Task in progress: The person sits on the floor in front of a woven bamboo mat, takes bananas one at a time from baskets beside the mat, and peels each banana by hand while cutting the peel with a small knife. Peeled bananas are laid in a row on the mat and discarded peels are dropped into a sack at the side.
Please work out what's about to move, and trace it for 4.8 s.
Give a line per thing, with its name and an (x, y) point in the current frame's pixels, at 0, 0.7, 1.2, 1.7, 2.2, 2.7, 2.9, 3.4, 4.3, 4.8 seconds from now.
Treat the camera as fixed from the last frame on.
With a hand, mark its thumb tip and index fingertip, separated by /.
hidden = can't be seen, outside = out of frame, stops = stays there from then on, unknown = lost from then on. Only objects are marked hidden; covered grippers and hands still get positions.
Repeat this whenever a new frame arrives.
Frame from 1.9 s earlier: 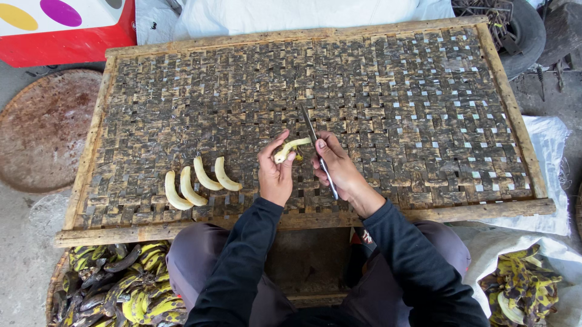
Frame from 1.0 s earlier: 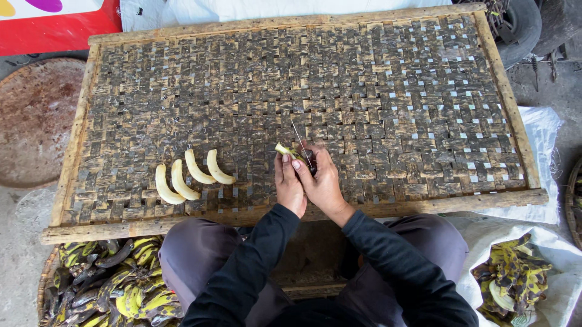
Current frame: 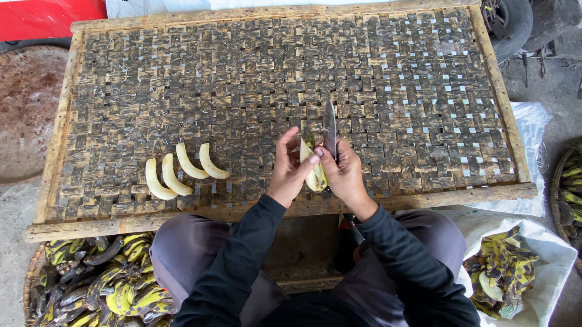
small knife: (331, 133) hidden hidden (304, 179) (271, 185) (270, 177) (270, 172) (272, 154) (403, 104) hidden
small banana: (307, 163) (297, 166) (291, 170) (273, 163) (264, 161) (279, 168) (283, 173) (289, 177) (233, 158) (233, 158)
banana peel: (317, 173) (562, 228) hidden hidden hidden hidden hidden hidden hidden hidden
left hand: (301, 152)/(296, 134) (289, 146)/(300, 143) (279, 145)/(286, 135) (251, 144)/(255, 137) (237, 143)/(243, 136) (258, 146)/(268, 142) (267, 149)/(277, 148) (278, 151)/(285, 150) (192, 131)/(179, 121) (153, 252)/(123, 249)
right hand: (319, 151)/(321, 147) outside (544, 246)/outside (325, 191)/(322, 164) (285, 195)/(283, 171) (290, 189)/(287, 164) (292, 184)/(289, 161) (296, 169)/(290, 152) (411, 122)/(415, 93) (470, 125)/(482, 104)

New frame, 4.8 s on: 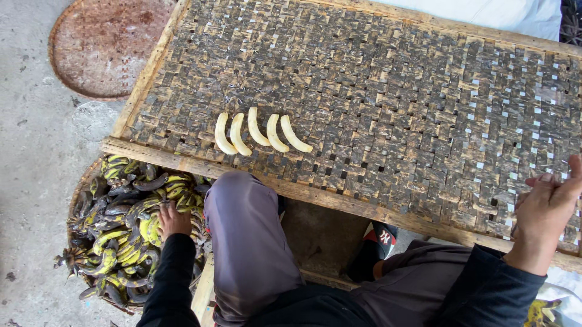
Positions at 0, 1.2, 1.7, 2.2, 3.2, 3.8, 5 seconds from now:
small knife: hidden (524, 167) (519, 166) (517, 168) (514, 167) (502, 161) (484, 160)
left hand: (190, 197)/(167, 185) (202, 219)/(209, 207) (213, 218)/(218, 201) (201, 223)/(206, 214) (210, 244)/(218, 222) (203, 227)/(199, 214) (196, 115)/(176, 104)
right hand: (547, 181)/(570, 163) (504, 174)/(539, 158) (498, 173)/(532, 158) (499, 176)/(530, 161) (492, 174)/(524, 160) (483, 172)/(510, 158) (469, 172)/(492, 154)

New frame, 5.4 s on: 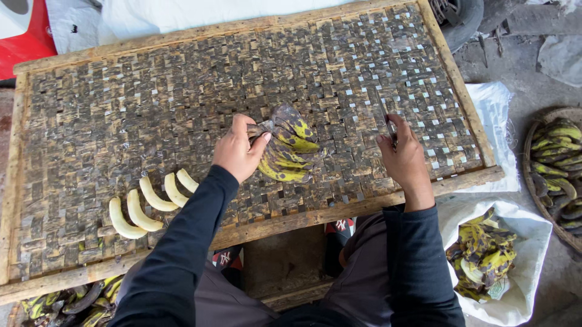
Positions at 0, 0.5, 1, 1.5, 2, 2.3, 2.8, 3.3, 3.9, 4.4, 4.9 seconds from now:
small knife: (388, 124) (380, 127) (359, 126) (348, 133) (321, 146) (306, 147) (279, 177) (276, 174) (322, 147) (528, 159) (552, 216)
small banana: hidden hidden hidden (276, 130) (291, 150) (297, 156) (283, 167) (266, 165) (253, 168) (223, 159) (276, 181)
strip of banana peel: hidden hidden hidden hidden hidden hidden hidden hidden (294, 156) (493, 148) hidden
banana peel: hidden hidden hidden hidden hidden hidden hidden hidden (275, 166) (234, 158) (285, 185)
left hand: (265, 136)/(248, 125) (286, 171)/(275, 142) (274, 169)/(284, 159) (272, 145)/(261, 136) (275, 151)/(287, 153) (286, 165)/(290, 152) (279, 179)/(273, 157) (279, 184)/(280, 160) (261, 169)/(241, 161) (204, 152)/(209, 141) (261, 170)/(273, 163)
right hand: (381, 137)/(391, 115) (372, 141)/(383, 117) (357, 146)/(368, 121) (343, 150)/(351, 125) (329, 155)/(323, 130) (316, 167)/(314, 142) (297, 191)/(292, 160) (291, 188)/(291, 161) (329, 158)/(319, 156) (521, 181)/(508, 170) (526, 219)/(530, 211)

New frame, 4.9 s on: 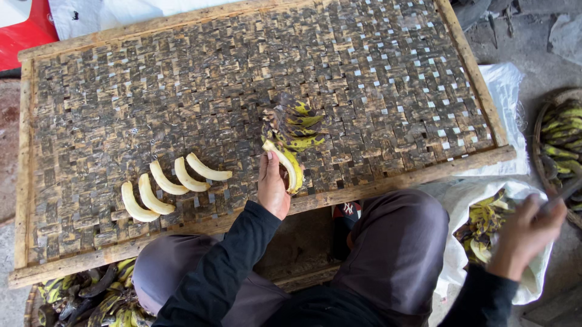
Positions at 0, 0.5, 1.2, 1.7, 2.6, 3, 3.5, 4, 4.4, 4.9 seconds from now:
small knife: (564, 193) (281, 145) (319, 135) (356, 123) (541, 178) (276, 195) (277, 191) (271, 184) (268, 170) (246, 166)
small banana: (285, 164) (274, 155) (287, 165) (299, 168) (281, 168) (262, 166) (265, 166) (272, 173) (281, 184) (258, 194)
banana peel: (294, 168) (286, 158) (299, 165) (318, 156) hidden hidden hidden hidden hidden hidden
left hand: (270, 153)/(281, 147) (266, 155)/(275, 145) (278, 154)/(285, 142) (294, 154)/(300, 139) (264, 146)/(272, 135) (238, 149)/(247, 137) (242, 150)/(252, 139) (252, 150)/(264, 143) (270, 155)/(280, 155) (243, 167)/(260, 163)
right hand: (538, 198)/(541, 190) (279, 158)/(288, 144) (303, 153)/(300, 151) (335, 138)/(328, 138) (530, 186)/(525, 183) (293, 205)/(289, 178) (294, 203)/(290, 178) (290, 196)/(290, 172) (293, 182)/(290, 159) (280, 183)/(260, 165)

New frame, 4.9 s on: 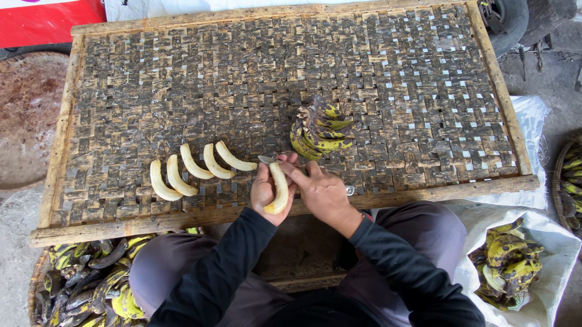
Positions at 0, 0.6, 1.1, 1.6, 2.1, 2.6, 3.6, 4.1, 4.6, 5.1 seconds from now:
small knife: (270, 161) (399, 115) (393, 123) (380, 124) (364, 126) (350, 135) (325, 157) (320, 146) (388, 131) (553, 247)
bunch of blackened bananas: (321, 130) (321, 130) (321, 130) (318, 120) (308, 138) (321, 157) (343, 144) stops
small banana: (280, 189) (214, 176) stops
small banana: hidden hidden hidden (279, 115) (276, 120) (302, 129) (314, 153) (324, 158) (294, 132) (300, 137)
left hand: (265, 162)/(282, 161) (253, 154)/(241, 140) (328, 149)/(319, 128) (280, 109)/(278, 103) (272, 94)/(271, 97) (310, 105)/(307, 113) (323, 166)/(320, 142) (324, 166)/(320, 149) (285, 131)/(277, 107) (294, 134)/(294, 119)
right hand: (300, 183)/(284, 162) (403, 134)/(414, 110) (397, 139)/(406, 117) (385, 140)/(393, 117) (373, 144)/(378, 124) (359, 150)/(357, 133) (336, 173)/(333, 145) (332, 166)/(335, 154) (398, 138)/(380, 132) (553, 249)/(534, 249)

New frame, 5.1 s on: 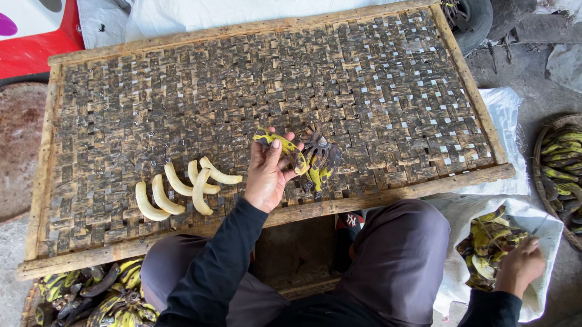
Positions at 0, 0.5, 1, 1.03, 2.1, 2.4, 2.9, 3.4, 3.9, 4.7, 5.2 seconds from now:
small knife: (537, 231) (433, 203) (287, 163) (287, 163) (363, 98) (336, 117) (296, 144) (319, 135) (433, 120) (346, 156) (292, 179)
small banana: (282, 146) (286, 148) (266, 138) (266, 139) (301, 181) (293, 164) (290, 165) (289, 167) (301, 164) (270, 164) (263, 162)
strip of banana peel: hidden hidden hidden hidden (335, 111) (325, 138) (334, 141) (343, 144) (352, 147) hidden hidden
banana peel: hidden hidden hidden hidden hidden (297, 156) (290, 151) (301, 167) (379, 142) hidden hidden
left hand: (276, 144)/(274, 129) (287, 150)/(276, 133) (271, 142)/(259, 124) (270, 142)/(258, 124) (296, 174)/(304, 153) (281, 152)/(290, 138) (271, 156)/(287, 143) (272, 153)/(281, 143) (293, 156)/(289, 135) (253, 143)/(260, 134) (236, 146)/(242, 137)
right hand: (537, 233)/(519, 235) (395, 179)/(391, 153) (304, 174)/(295, 146) (304, 174)/(295, 147) (370, 118)/(363, 100) (340, 138)/(340, 129) (295, 157)/(301, 152) (304, 154)/(302, 154) (411, 139)/(401, 145) (543, 224)/(573, 236) (308, 192)/(301, 166)

